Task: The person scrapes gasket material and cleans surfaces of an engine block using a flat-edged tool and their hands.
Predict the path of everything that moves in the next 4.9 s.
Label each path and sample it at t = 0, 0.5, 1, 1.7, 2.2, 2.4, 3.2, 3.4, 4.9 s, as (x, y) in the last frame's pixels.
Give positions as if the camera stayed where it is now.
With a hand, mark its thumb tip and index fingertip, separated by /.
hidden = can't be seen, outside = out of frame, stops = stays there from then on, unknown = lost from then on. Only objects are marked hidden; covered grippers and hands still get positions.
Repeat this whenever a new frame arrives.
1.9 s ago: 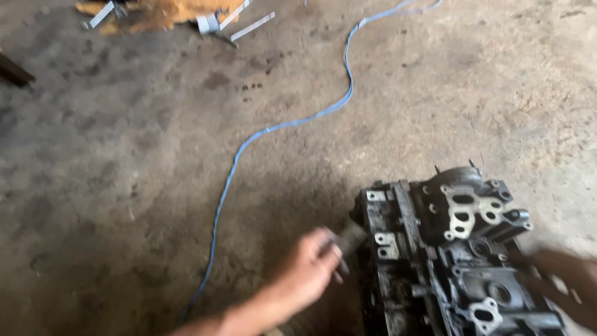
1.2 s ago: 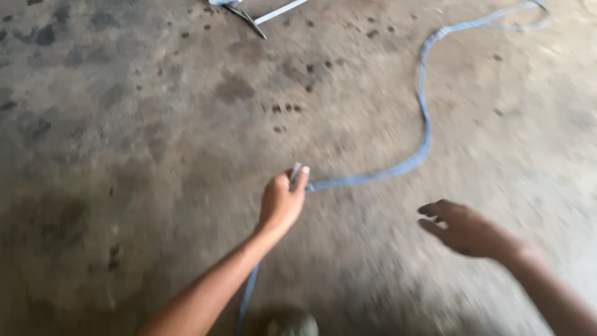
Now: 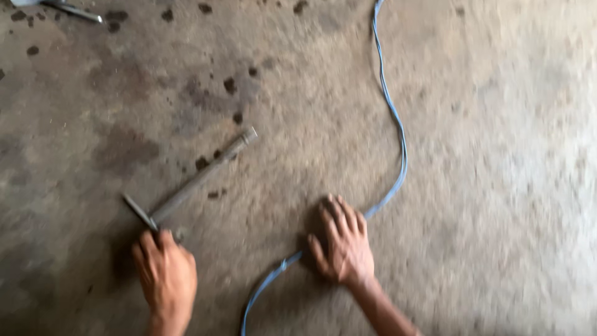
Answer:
metal T-handle socket wrench: (199, 180) hidden hidden hidden outside outside outside outside outside
right hand: (310, 235)/(324, 199) outside/(357, 316) unknown

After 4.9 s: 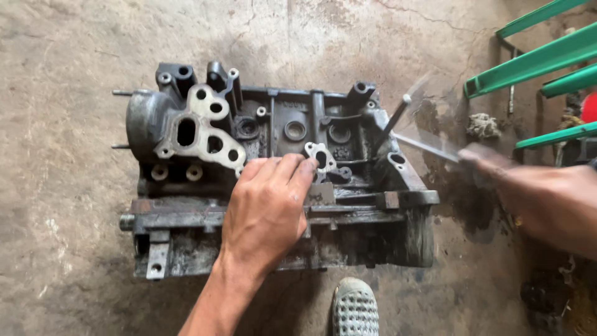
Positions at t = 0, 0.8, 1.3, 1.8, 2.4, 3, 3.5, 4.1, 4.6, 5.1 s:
flat metal scraper blade: (318, 194) (310, 195) (313, 186) (326, 194) (329, 200) (315, 201) (319, 200) (323, 203) (322, 204) (316, 201)
metal T-handle socket wrench: (450, 156) (439, 161) (441, 141) (455, 149) (480, 114) (435, 143) (441, 141) (469, 89) (463, 113) (451, 128)
left hand: (295, 185)/(309, 161) (286, 182)/(299, 158) (284, 176)/(299, 159) (301, 181)/(312, 165) (306, 188)/(316, 169) (287, 183)/(300, 167) (293, 187)/(304, 167) (298, 187)/(309, 170) (296, 183)/(307, 164) (285, 193)/(301, 160)
right hand: (495, 192)/(464, 156) (488, 169)/(471, 143) (496, 177)/(459, 144) (513, 186)/(476, 151) (523, 175)/(476, 144) (470, 129)/(467, 143) (499, 158)/(460, 146) (494, 134)/(480, 148) (487, 116)/(479, 130) (512, 151)/(467, 129)

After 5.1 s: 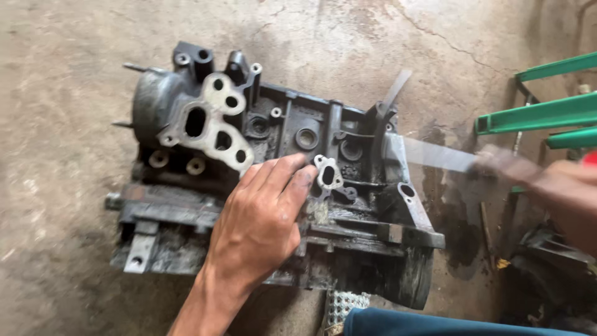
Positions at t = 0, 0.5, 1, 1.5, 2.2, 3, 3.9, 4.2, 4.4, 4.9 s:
flat metal scraper blade: (314, 212) (287, 202) (323, 181) (356, 163) (382, 189) (392, 178) (378, 178) (378, 191) (379, 195) (381, 184)
metal T-handle socket wrench: (459, 161) (464, 168) (517, 140) (511, 143) (469, 190) (472, 167) (477, 166) (425, 191) (422, 189) (461, 179)
left hand: (284, 197)/(307, 168) (281, 183)/(292, 147) (336, 197)/(326, 178) (366, 179)/(363, 177) (390, 192)/(378, 200) (388, 191)/(377, 201) (380, 192)/(370, 208) (387, 196)/(373, 210) (389, 198)/(374, 210) (384, 199)/(371, 211)
right hand: (515, 197)/(476, 166) (528, 202)/(484, 184) (527, 181)/(514, 154) (512, 200)/(503, 173) (510, 237)/(491, 201) (483, 206)/(460, 205) (510, 215)/(497, 183) (484, 216)/(467, 194) (476, 223)/(457, 194) (490, 221)/(481, 196)

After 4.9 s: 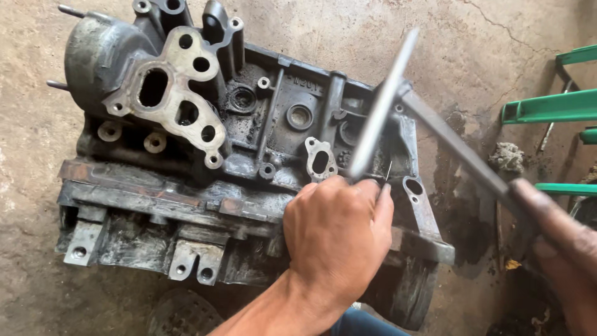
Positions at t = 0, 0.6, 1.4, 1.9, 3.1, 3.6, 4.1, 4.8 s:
flat metal scraper blade: (387, 174) (378, 172) (319, 161) (321, 174) (233, 137) (174, 108) (160, 103) (165, 99)
metal T-handle socket wrench: (485, 173) (473, 161) (544, 200) (556, 221) (494, 224) (368, 138) (334, 94) (322, 89)
left hand: (389, 192)/(372, 204) (379, 185)/(367, 192) (317, 178)/(306, 157) (320, 196)/(309, 166) (241, 141)/(238, 136) (179, 108)/(189, 112) (164, 104)/(183, 116) (166, 101)/(175, 113)
right hand: (515, 225)/(507, 195) (502, 220)/(489, 196) (543, 235)/(537, 209) (551, 242)/(545, 215) (512, 238)/(511, 202) (438, 172)/(402, 135) (391, 135)/(353, 103) (375, 125)/(338, 96)

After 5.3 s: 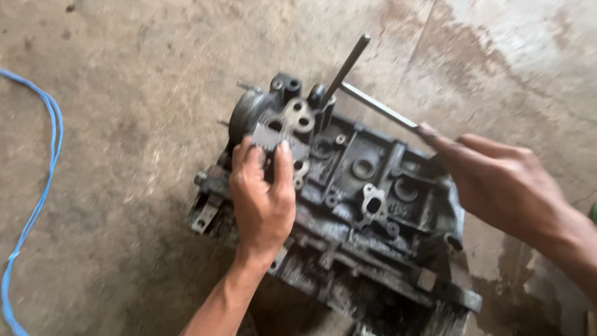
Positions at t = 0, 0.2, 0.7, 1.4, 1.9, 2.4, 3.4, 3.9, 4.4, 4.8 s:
metal T-handle socket wrench: (404, 121) (396, 138) (390, 144) (382, 164) (393, 159) (399, 156) (415, 154) (413, 156) (432, 170) (420, 194)
left hand: (284, 146)/(284, 159) (282, 146)/(280, 160) (286, 145)/(286, 159) (287, 144)/(287, 162) (289, 148)/(291, 163) (289, 149)/(291, 166) (291, 147)/(289, 163) (291, 149)/(294, 166) (281, 148)/(283, 160) (281, 149)/(285, 160)
right hand: (443, 162)/(417, 132) (442, 178)/(414, 149) (433, 173)/(406, 147) (427, 194)/(401, 166) (441, 194)/(410, 169) (440, 198)/(414, 165) (448, 203)/(430, 174) (447, 208)/(426, 179) (457, 219)/(428, 182) (472, 228)/(442, 198)

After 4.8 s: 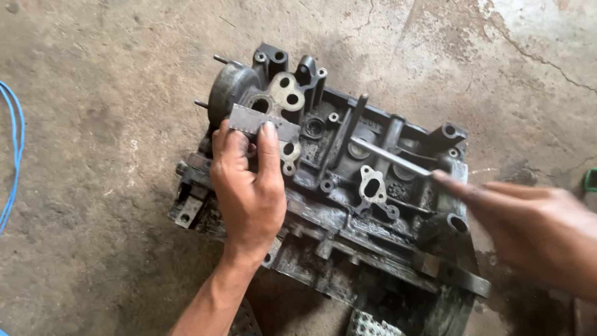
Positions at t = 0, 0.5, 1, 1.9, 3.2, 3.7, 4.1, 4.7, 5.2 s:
metal T-handle socket wrench: (420, 171) (414, 174) (438, 177) (428, 198) (453, 192) (501, 218) (536, 211) (495, 226) (488, 221)
left hand: (269, 129)/(274, 141) (270, 130)/(273, 147) (273, 128)/(273, 142) (275, 125)/(274, 142) (258, 122)/(268, 131) (268, 125)/(272, 140) stops
right hand: (474, 204)/(442, 174) (469, 219)/(438, 183) (490, 223)/(452, 185) (502, 245)/(460, 202) (524, 249)/(507, 217) (582, 282)/(554, 230) outside/(556, 241) (568, 290)/(543, 236) (574, 292)/(538, 236)

